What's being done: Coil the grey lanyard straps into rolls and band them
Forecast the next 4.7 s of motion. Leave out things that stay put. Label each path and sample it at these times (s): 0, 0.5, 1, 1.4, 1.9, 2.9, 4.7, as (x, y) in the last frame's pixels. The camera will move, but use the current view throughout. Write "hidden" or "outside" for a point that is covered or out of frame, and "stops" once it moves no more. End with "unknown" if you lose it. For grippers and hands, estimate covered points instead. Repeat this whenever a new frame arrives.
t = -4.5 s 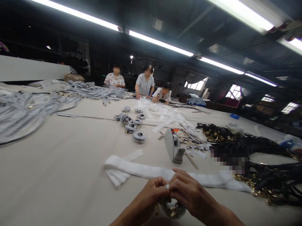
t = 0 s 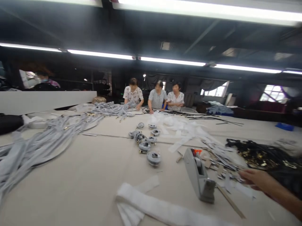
coiled grey lanyard strap: hidden outside outside (190, 218) (186, 216) outside hidden

